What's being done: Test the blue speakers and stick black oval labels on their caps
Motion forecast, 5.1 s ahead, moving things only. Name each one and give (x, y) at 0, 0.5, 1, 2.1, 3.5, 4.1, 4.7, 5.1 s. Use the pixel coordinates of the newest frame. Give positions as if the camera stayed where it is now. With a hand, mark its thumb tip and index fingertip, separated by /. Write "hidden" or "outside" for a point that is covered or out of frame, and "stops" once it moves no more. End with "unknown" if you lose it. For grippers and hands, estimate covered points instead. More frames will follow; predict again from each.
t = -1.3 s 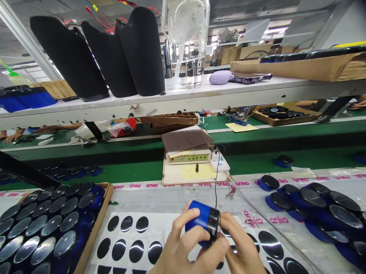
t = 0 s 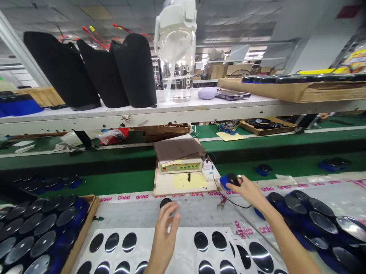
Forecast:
blue speaker with black cap: (230, 182) (180, 231) (186, 238) (198, 232) (178, 204) stops
blue speaker with black cap: hidden hidden hidden hidden (193, 230) (190, 233) (201, 233) (203, 240)
black test cable with plug: (228, 198) (227, 198) (231, 204) (221, 201) (214, 198) (230, 204) (219, 201) (224, 205)
left hand: (178, 212)/(179, 203) (167, 217)/(185, 206) (192, 243)/(184, 210) (196, 252)/(208, 238) (184, 216)/(202, 224) (195, 237)/(181, 212) (199, 251)/(221, 251) (208, 266)/(205, 222)
right hand: (228, 186)/(233, 183) (216, 229)/(216, 245) (211, 244)/(211, 249) (211, 246)/(205, 246) (226, 225)/(225, 241) (214, 246)/(221, 265) (218, 247)/(211, 248) (216, 256)/(212, 261)

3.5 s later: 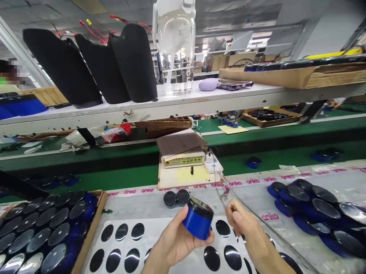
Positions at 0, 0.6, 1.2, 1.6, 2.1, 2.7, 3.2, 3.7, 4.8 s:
blue speaker with black cap: (183, 197) (183, 197) (183, 197) (183, 197) (183, 197) (181, 195) (178, 191) stops
blue speaker with black cap: (198, 218) (195, 221) (206, 221) (208, 228) (195, 194) (194, 195) (195, 193) (190, 189) (190, 189)
blue speaker with black cap: (253, 162) (253, 162) (253, 162) (253, 162) (253, 162) (243, 162) (246, 180) (225, 198) (178, 204)
black test cable with plug: (217, 189) (233, 195) (223, 192) (228, 195) (234, 187) (230, 184) (226, 177) (221, 176) hidden
left hand: (189, 206)/(207, 213) (200, 224)/(186, 202) (204, 236)/(226, 235) (213, 250)/(210, 211) (195, 202)/(197, 184) (185, 204)/(182, 187) (199, 204)/(196, 184) (207, 195)/(214, 185) (172, 194)/(192, 194)
right hand: (230, 212)/(229, 228) (219, 231)/(226, 248) (223, 233)/(216, 234) (220, 241)/(217, 246) (253, 180)/(251, 187) (241, 165)/(246, 165) (248, 197)/(259, 201) (225, 211)/(229, 203) unknown

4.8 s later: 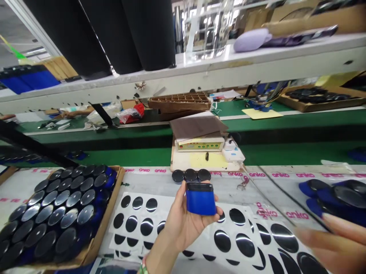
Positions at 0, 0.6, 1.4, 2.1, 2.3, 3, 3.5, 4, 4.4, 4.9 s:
blue speaker with black cap: (200, 199) (207, 183) (215, 204) (231, 208) (232, 209) (221, 177) stops
blue speaker with black cap: hidden hidden hidden hidden hidden outside (241, 193) (226, 207) (228, 212) (241, 215)
black test cable with plug: hidden (240, 170) (256, 182) (246, 185) (245, 184) (265, 186) (259, 167) (263, 182) (269, 185) (250, 181)
left hand: (187, 181)/(211, 184) (191, 176)/(209, 179) (216, 204)/(206, 182) (227, 226)/(247, 230) (231, 232)/(242, 219) (220, 184)/(226, 170) (234, 188)/(232, 175) (220, 199)/(220, 190) (225, 202)/(221, 193) (247, 232)/(241, 198)

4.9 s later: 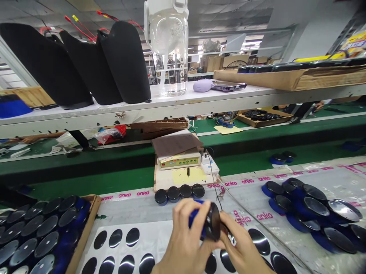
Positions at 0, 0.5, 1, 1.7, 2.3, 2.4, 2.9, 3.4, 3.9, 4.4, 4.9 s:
blue speaker with black cap: (206, 221) (205, 225) (167, 212) stops
blue speaker with black cap: (281, 204) (281, 204) (281, 204) (216, 214) (195, 224) (196, 225) (202, 221) (207, 229) (201, 227) (179, 209) hidden
blue speaker with black cap: (272, 189) (272, 189) (272, 189) (272, 189) (272, 189) (272, 189) (272, 189) (272, 189) (272, 189) (271, 188) (190, 220)
black test cable with plug: (216, 190) (222, 193) (223, 197) (219, 179) (222, 189) (222, 191) (212, 189) (218, 193) (210, 193) (239, 183) (206, 189)
left hand: (216, 238)/(207, 206) (208, 244)/(211, 226) (169, 213)/(167, 201) (192, 204)/(206, 210) (191, 214)/(197, 208) (192, 213)/(195, 208) (210, 244)/(213, 223) (209, 250)/(211, 220) (196, 230)/(198, 210) (183, 222)/(186, 207) (177, 199)/(197, 201)
right hand: (218, 226)/(210, 222) (217, 238)/(213, 244) (254, 200)/(257, 203) (220, 217)/(222, 199) (212, 228)/(220, 242) (216, 226)/(221, 240) (217, 228)/(216, 241) (217, 242)/(219, 254) (222, 229)/(224, 238) (265, 183)/(273, 185) (215, 212)/(218, 228)

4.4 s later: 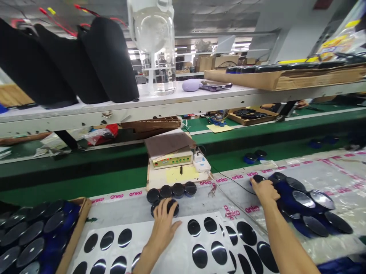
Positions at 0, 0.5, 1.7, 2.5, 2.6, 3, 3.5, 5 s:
blue speaker with black cap: (257, 182) (176, 217) (178, 213) (191, 226) (193, 226) (189, 206) (188, 196) (188, 196)
blue speaker with black cap: (250, 158) (250, 158) (250, 158) (250, 158) (250, 158) (250, 158) (212, 166) (188, 223)
black test cable with plug: (229, 179) (194, 186) (196, 184) (210, 189) (211, 189) (219, 186) (217, 178) (202, 182)
left hand: (175, 220)/(178, 205) (167, 197)/(187, 199) (190, 230)/(194, 207) (201, 247)/(196, 206) (199, 242)/(196, 206) (188, 213)/(191, 198) (195, 196)/(192, 183) (199, 235)/(197, 205)
right hand: (252, 178)/(259, 179) (202, 208)/(205, 223) (201, 223)/(192, 222) (203, 236)/(202, 242) (206, 236)/(204, 241) (237, 166)/(241, 167) (214, 167)/(223, 172) (209, 218)/(197, 214)

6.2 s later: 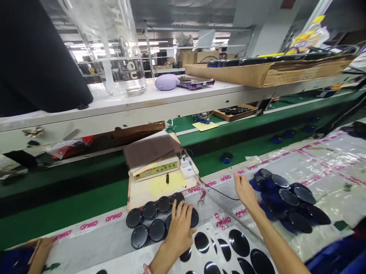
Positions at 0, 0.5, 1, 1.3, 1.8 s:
blue speaker with black cap: (226, 158) (213, 160) outside outside hidden
black test cable with plug: (212, 188) (205, 180) (197, 194) (184, 219) (200, 229)
left hand: (192, 232)/(196, 207) (182, 215)/(186, 206) (157, 233)/(179, 229) (153, 270)/(169, 235) outside/(163, 240)
right hand: (235, 174)/(235, 178) (216, 158)/(221, 161) unknown

